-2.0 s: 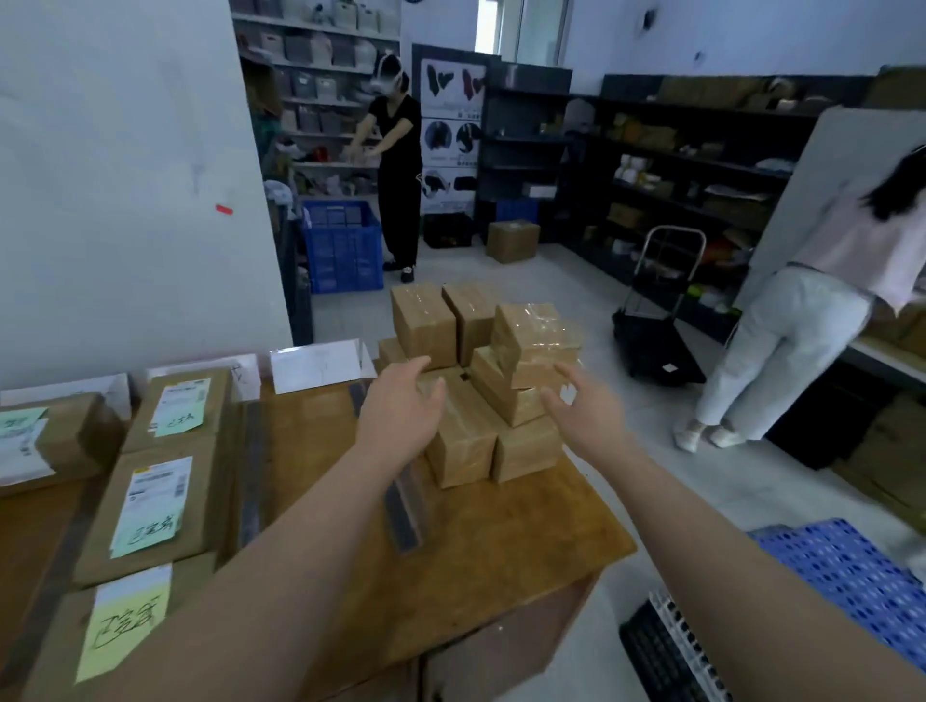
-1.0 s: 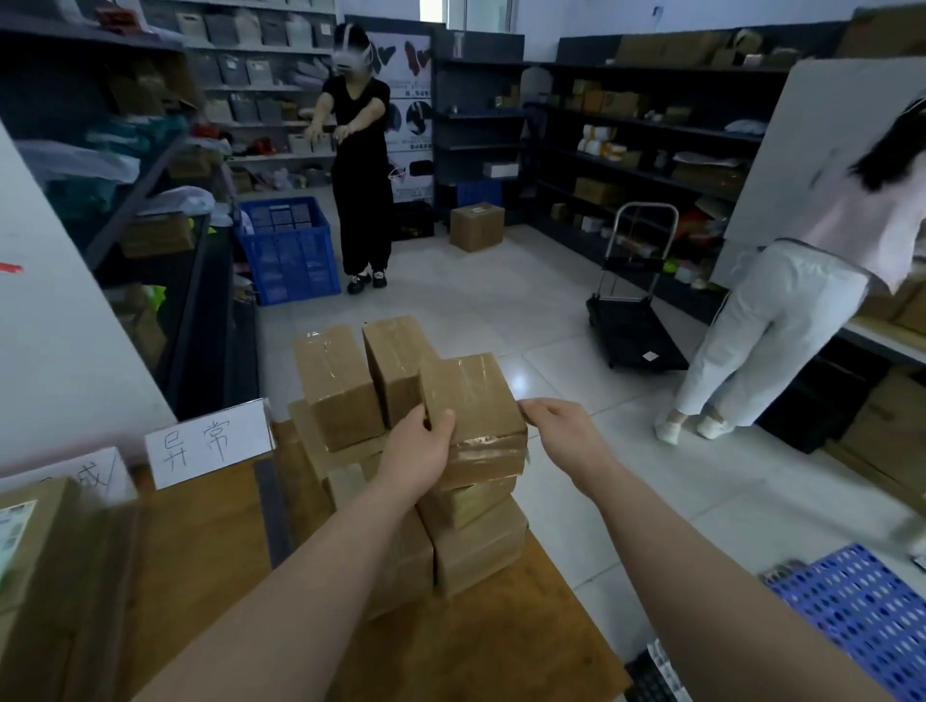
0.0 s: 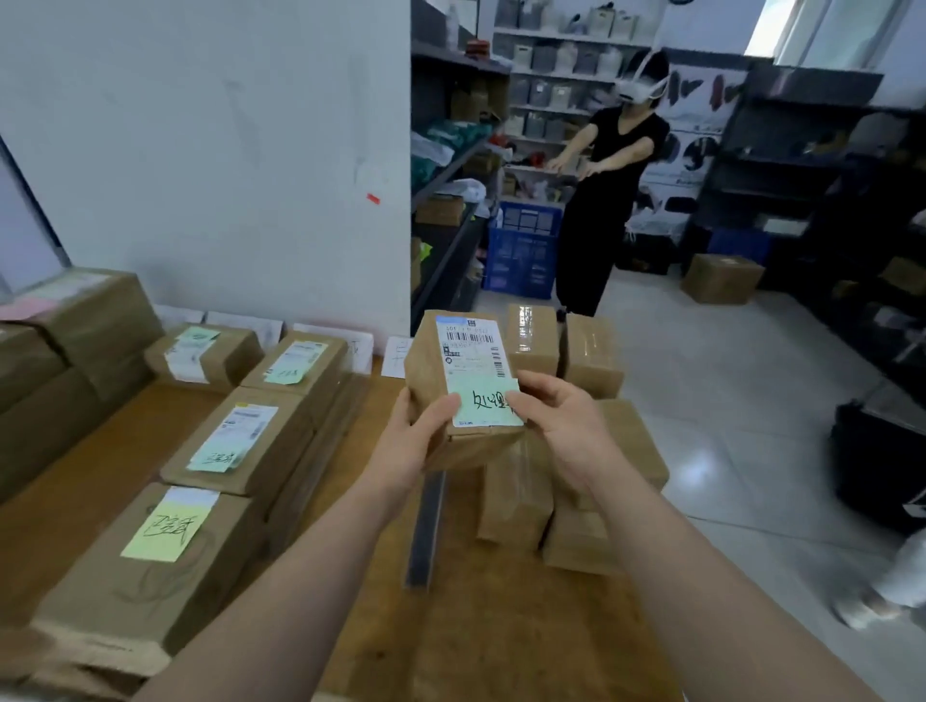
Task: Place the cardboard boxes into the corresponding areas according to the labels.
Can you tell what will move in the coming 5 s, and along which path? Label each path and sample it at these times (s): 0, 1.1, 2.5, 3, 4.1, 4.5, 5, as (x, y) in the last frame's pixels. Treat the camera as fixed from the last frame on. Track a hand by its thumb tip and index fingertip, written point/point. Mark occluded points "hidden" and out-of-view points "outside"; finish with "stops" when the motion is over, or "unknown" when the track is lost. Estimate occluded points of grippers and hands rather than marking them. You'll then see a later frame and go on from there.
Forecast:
small cardboard box with green 处理中 note: (463, 384) (124, 358) (152, 396) stops
small yellow-taped cardboard box with 异常 note: (595, 464) (595, 464) (595, 464) (595, 464) (595, 464) (595, 464) (607, 445)
left hand: (460, 400)/(440, 387) (77, 352)/(108, 360) (111, 392)/(130, 386) (105, 350)/(124, 338) (421, 437)/(440, 410) (531, 420)/(538, 395) (598, 437)/(587, 431)
right hand: (507, 397)/(510, 376) (137, 342)/(148, 341) (146, 397)/(161, 394) (154, 359)/(182, 346) (498, 497)/(528, 472) (615, 471)/(633, 453) (663, 458)/(651, 468)

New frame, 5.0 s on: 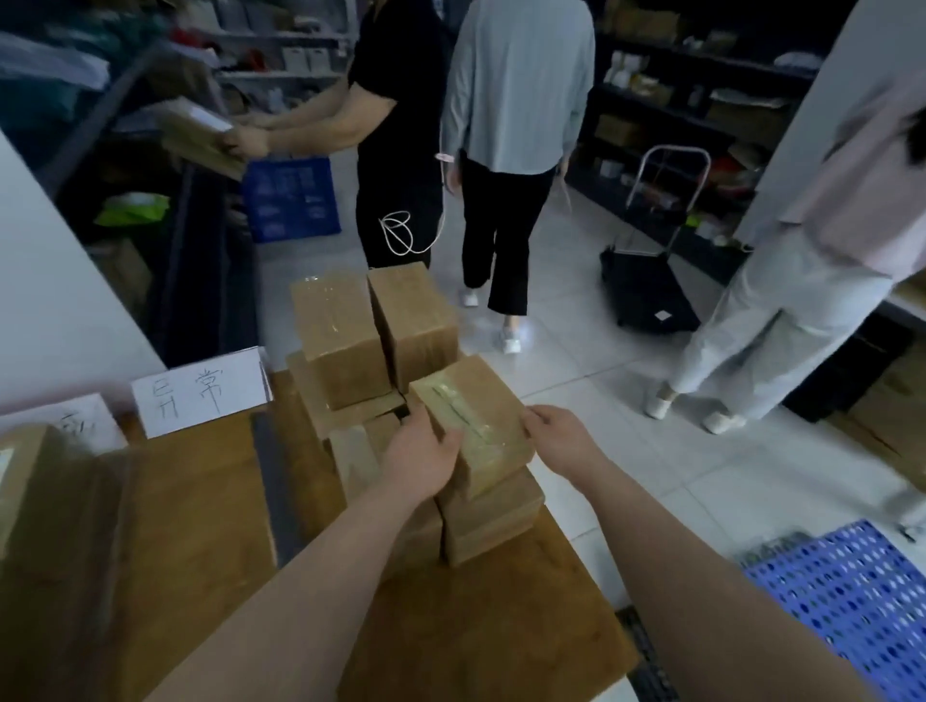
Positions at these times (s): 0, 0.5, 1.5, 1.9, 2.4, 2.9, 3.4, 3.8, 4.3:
small yellow-taped cardboard box with 异常 note: (470, 421) (460, 402) (329, 449) (178, 547) (163, 501) (188, 461) stops
left hand: (459, 422)/(443, 415) (498, 394)/(412, 404) (258, 479)/(244, 463) (73, 582)/(106, 547) (95, 519)/(122, 497) (147, 485)/(154, 468) (147, 482)/(156, 463) (154, 443)/(139, 414) (286, 422)/(277, 388)
right hand: (529, 413)/(520, 424) (512, 409)/(504, 400) (385, 434)/(371, 413) (235, 518)/(238, 497) (200, 484)/(212, 463) (214, 455)/(222, 441) (206, 452)/(220, 436) (200, 426)/(210, 406) (371, 396)/(381, 371)

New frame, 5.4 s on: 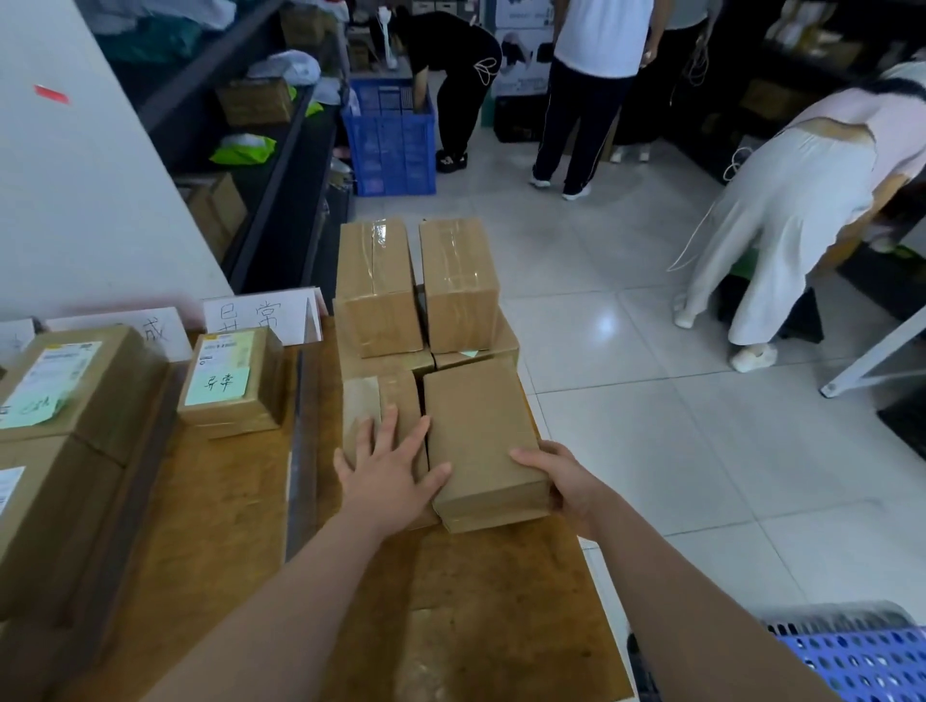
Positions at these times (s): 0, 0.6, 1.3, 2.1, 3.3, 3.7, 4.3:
large cardboard box with green 已完成 note: (482, 439) (515, 450) (504, 452) (356, 385) outside (26, 360) (59, 362)
left hand: (450, 457)/(426, 411) (514, 440)/(479, 421) (544, 487)/(454, 419) (270, 448)/(272, 406) outside outside outside
right hand: (504, 455)/(526, 449) (569, 449)/(568, 431) (563, 499)/(545, 470) (380, 417)/(401, 377) outside outside outside/(46, 340)

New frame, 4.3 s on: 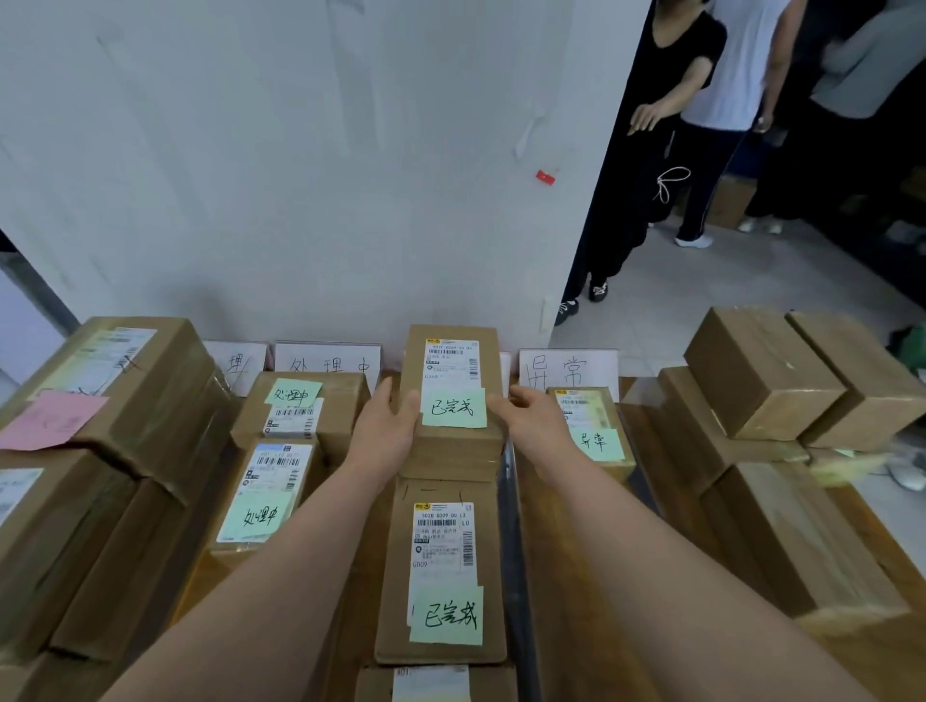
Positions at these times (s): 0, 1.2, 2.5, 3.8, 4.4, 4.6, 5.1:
taped cardboard box with green 已完成 note: (854, 378) (854, 378) outside outside (730, 525) (621, 577) (477, 585)
left hand: (415, 389)/(407, 381) (920, 419)/(878, 388) outside outside (918, 626)/(746, 561) (747, 692)/(639, 625) (492, 658)/(464, 612)
right hand: (484, 395)/(502, 387) outside outside outside outside/(858, 507) (788, 624)/(737, 568) (554, 613)/(558, 610)

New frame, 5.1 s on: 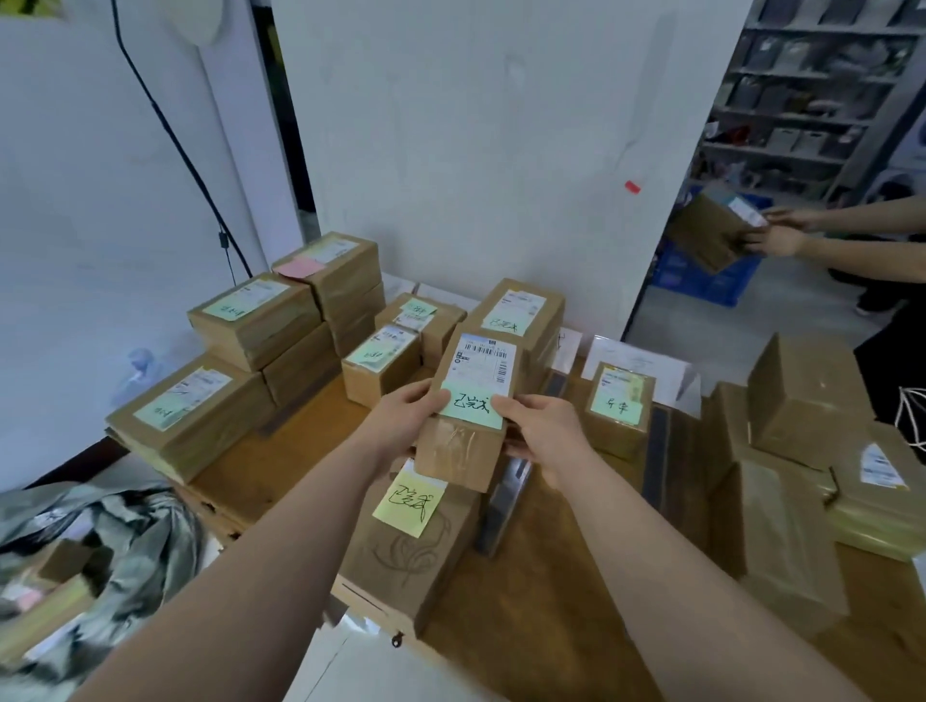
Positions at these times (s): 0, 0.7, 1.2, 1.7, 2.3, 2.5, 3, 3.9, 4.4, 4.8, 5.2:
taped cardboard box with green 已完成 note: (469, 408) (473, 397) (473, 397) (457, 389) stops
cardboard box with green 异常 note: (807, 400) (807, 400) (807, 400) (807, 400) (807, 400) (807, 400) (809, 383) (840, 415) (729, 413) (623, 461) (603, 485)
left hand: (448, 395)/(447, 384) (438, 376)/(440, 369) (433, 354)/(425, 339) (551, 338)/(555, 318) (857, 431)/(825, 410) (876, 420)/(829, 390) (885, 415)/(809, 367) (813, 425)/(787, 404) (746, 403)/(749, 420) (613, 442)/(628, 455) (584, 470)/(577, 463)
right hand: (492, 397)/(496, 401) (472, 386)/(475, 385) (482, 365)/(513, 369) (626, 385)/(655, 376) outside outside outside outside (803, 419)/(797, 396) (660, 464)/(676, 448) (627, 493)/(651, 481)

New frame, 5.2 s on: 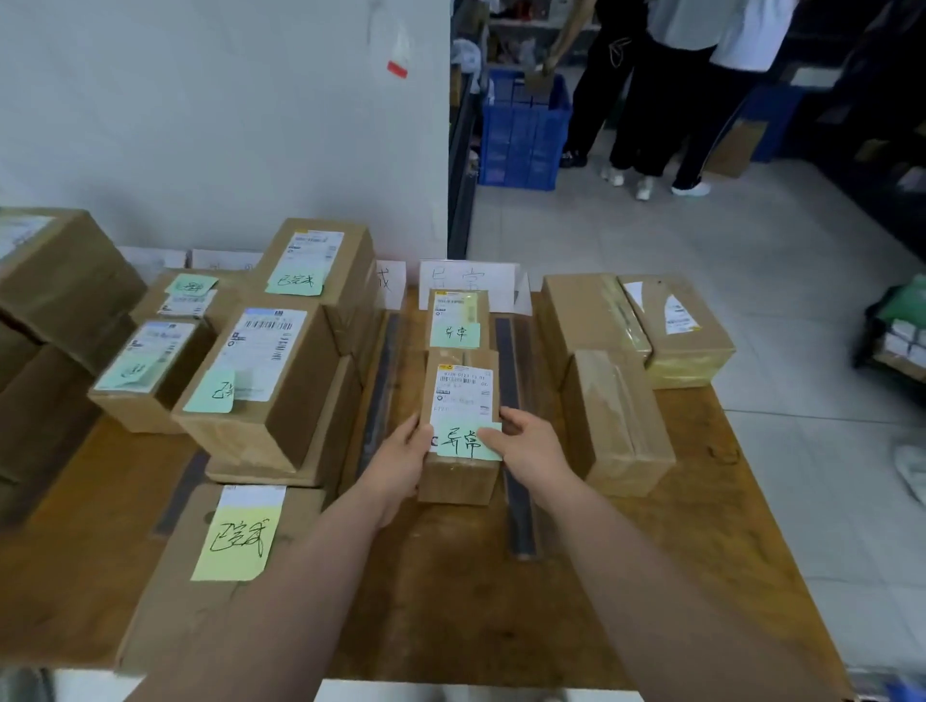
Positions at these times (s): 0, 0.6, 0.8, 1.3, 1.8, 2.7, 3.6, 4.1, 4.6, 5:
long taped cardboard box with green 异常 note: (615, 420) (615, 420) (615, 420) (615, 420) (620, 417) (701, 450) (607, 471) (466, 568) (443, 558) (442, 556)
left hand: (431, 423)/(426, 414) (425, 421)/(418, 409) (424, 411)/(408, 399) (563, 376)/(542, 336) (680, 439)/(605, 388) (689, 444)/(654, 438) (596, 480)/(582, 472) (443, 585)/(439, 563) (417, 584)/(407, 550) (413, 566)/(388, 524)
right hand: (478, 432)/(500, 406) (472, 425)/(495, 403) (477, 419)/(500, 396) (630, 409)/(640, 393) (721, 423)/(717, 405) (744, 452)/(727, 438) (663, 453)/(657, 413) (492, 564)/(515, 525) (468, 576)/(495, 540) (476, 562)/(502, 525)

